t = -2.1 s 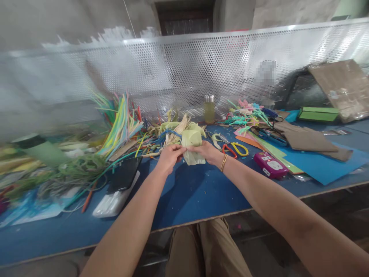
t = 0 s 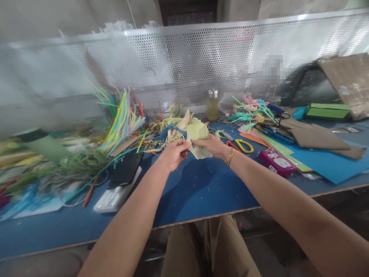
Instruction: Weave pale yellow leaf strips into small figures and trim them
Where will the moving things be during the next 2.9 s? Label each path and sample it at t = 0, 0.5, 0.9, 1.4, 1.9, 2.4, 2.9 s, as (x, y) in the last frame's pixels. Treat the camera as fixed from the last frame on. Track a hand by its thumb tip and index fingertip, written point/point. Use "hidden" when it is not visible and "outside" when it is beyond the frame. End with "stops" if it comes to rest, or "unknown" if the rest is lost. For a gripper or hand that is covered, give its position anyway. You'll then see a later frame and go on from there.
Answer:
pale yellow-green corn husk leaf: (198, 139) (199, 138) (208, 133) (198, 140) stops
thin pale yellow leaf strip: hidden (184, 142) (145, 137) (182, 144) (183, 147) stops
left hand: (193, 144)/(188, 145) (181, 133)/(178, 138) (138, 128)/(138, 130) (191, 141)/(188, 142) (194, 145)/(189, 147) stops
right hand: (193, 145)/(194, 144) (197, 142)/(197, 140) (200, 139)/(200, 138) (191, 143)/(192, 140) stops

